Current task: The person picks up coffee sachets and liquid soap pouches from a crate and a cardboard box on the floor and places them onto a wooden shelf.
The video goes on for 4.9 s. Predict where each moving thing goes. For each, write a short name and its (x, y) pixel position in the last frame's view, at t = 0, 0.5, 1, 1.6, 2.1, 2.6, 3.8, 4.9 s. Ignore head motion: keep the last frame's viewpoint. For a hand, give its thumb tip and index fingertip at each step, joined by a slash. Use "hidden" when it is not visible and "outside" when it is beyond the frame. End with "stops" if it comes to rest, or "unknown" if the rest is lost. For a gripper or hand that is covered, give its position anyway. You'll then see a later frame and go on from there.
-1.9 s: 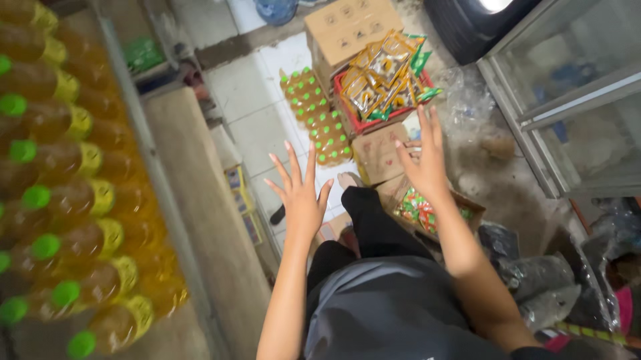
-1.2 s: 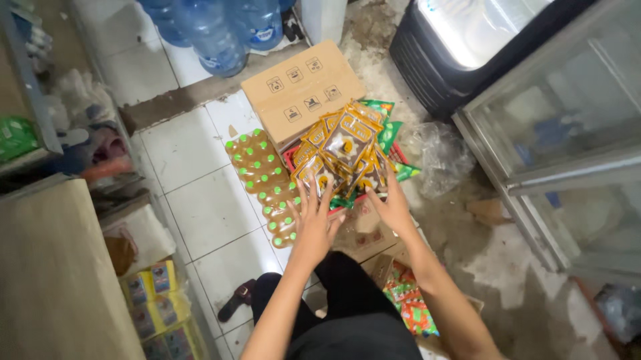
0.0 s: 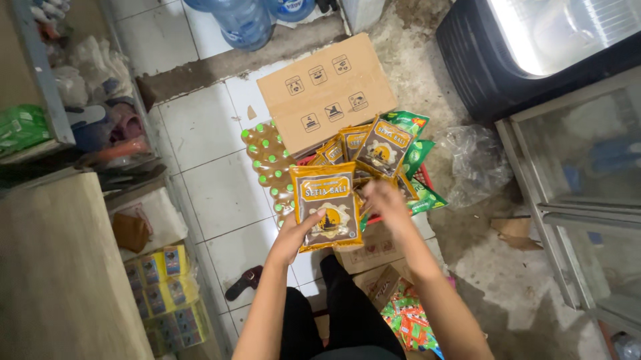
orange-brown Setia Bali coffee sachet: (327, 207) (293, 225) (273, 236) outside outside outside outside outside
orange-brown Setia Bali coffee sachet: (384, 148) (392, 151) (334, 212) outside outside outside outside outside
left hand: (322, 213)/(324, 204) (285, 231)/(288, 223) (258, 242)/(264, 228) outside/(182, 355) outside outside outside outside
right hand: (369, 194)/(366, 191) (395, 156)/(410, 146) (345, 226)/(346, 184) (207, 354)/(194, 309) outside outside outside outside

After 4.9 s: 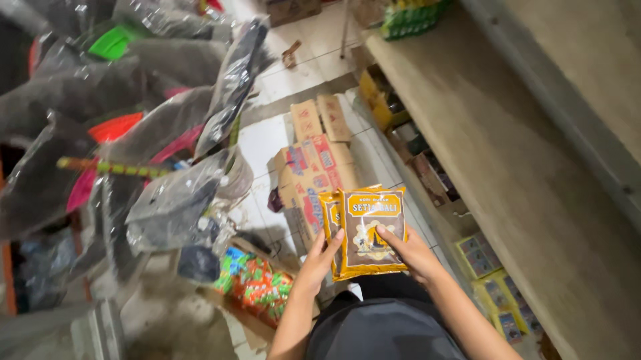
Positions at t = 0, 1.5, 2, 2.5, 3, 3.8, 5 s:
orange-brown Setia Bali coffee sachet: (334, 228) (434, 130) (434, 130) (430, 98) (434, 19) outside outside
orange-brown Setia Bali coffee sachet: (374, 231) (472, 146) (474, 148) (467, 120) (485, 45) outside outside
left hand: (340, 233)/(338, 219) (438, 126)/(440, 122) (441, 125)/(442, 124) (436, 94)/(436, 93) (427, 8)/(430, 7) outside outside
right hand: (380, 229)/(375, 221) (502, 130)/(505, 119) (499, 132)/(497, 125) (494, 101)/(490, 96) (519, 9)/(526, 8) outside outside

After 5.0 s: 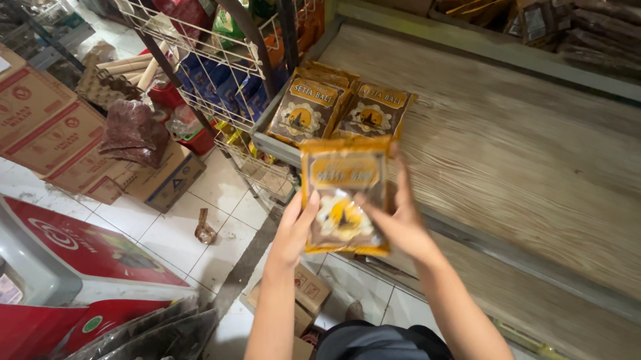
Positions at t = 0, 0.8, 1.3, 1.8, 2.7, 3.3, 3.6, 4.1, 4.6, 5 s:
orange-brown Setia Bali coffee sachet: (346, 197) (361, 127) (299, 112) stops
left hand: (317, 194)/(328, 183) (325, 147)/(311, 117) (336, 153)/(336, 129) (456, 232)/(473, 209) outside outside outside outside outside outside
right hand: (354, 199)/(396, 141) (357, 148)/(375, 116) (356, 150)/(367, 120) (473, 234)/(484, 211) outside outside outside outside outside outside

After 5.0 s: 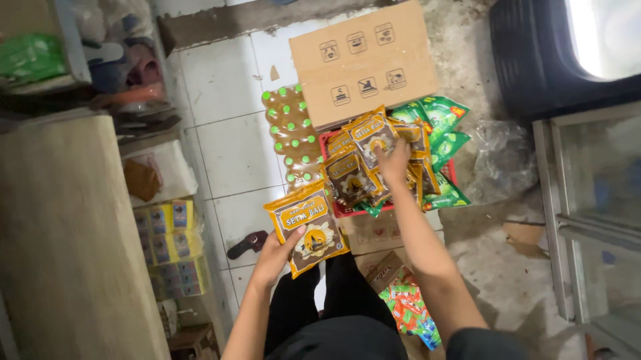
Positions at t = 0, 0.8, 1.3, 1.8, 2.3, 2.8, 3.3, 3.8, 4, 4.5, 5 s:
orange-brown Setia Bali coffee sachet: (307, 228) (254, 263) outside outside outside outside outside outside outside outside outside
orange-brown Setia Bali coffee sachet: (375, 139) (308, 219) outside outside outside outside outside outside outside hidden hidden
left hand: (303, 230)/(306, 225) (258, 252)/(264, 240) outside outside outside outside outside outside outside outside outside
right hand: (374, 146)/(393, 135) (336, 224)/(333, 199) outside outside outside outside outside outside outside outside outside

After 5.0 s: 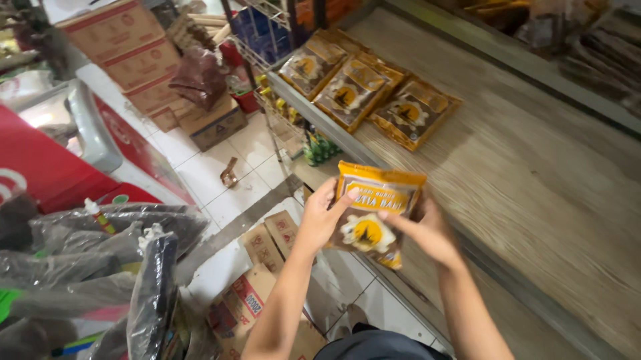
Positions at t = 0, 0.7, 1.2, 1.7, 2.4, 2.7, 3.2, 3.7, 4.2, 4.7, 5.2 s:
orange-brown Setia Bali coffee sachet: (373, 213) (390, 118) (393, 106) stops
left hand: (355, 192)/(356, 181) (369, 156)/(369, 131) (382, 155)/(375, 124) (494, 299)/(511, 257) outside outside outside outside outside outside outside
right hand: (383, 216)/(395, 182) (390, 132)/(444, 102) (386, 128)/(418, 100) (519, 342)/(586, 338) outside outside outside outside outside outside outside

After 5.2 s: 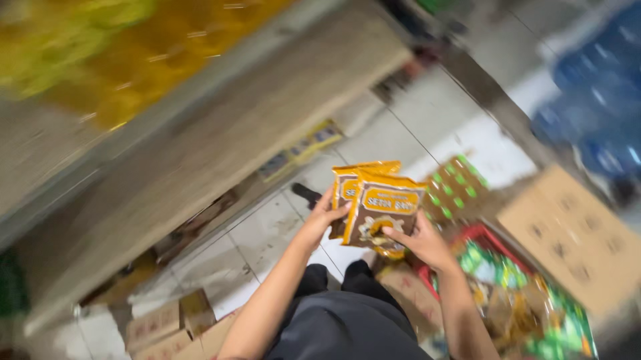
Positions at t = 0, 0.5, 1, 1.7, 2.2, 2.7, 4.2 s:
orange-brown Setia Bali coffee sachet: (346, 195) (168, 262) outside outside outside outside outside
orange-brown Setia Bali coffee sachet: (385, 214) (200, 265) (39, 341) outside outside outside outside
left hand: (351, 204)/(346, 181) (155, 268)/(155, 252) outside outside outside outside outside
right hand: (387, 230)/(394, 201) (200, 258)/(202, 241) (37, 350)/(32, 307) outside outside outside outside

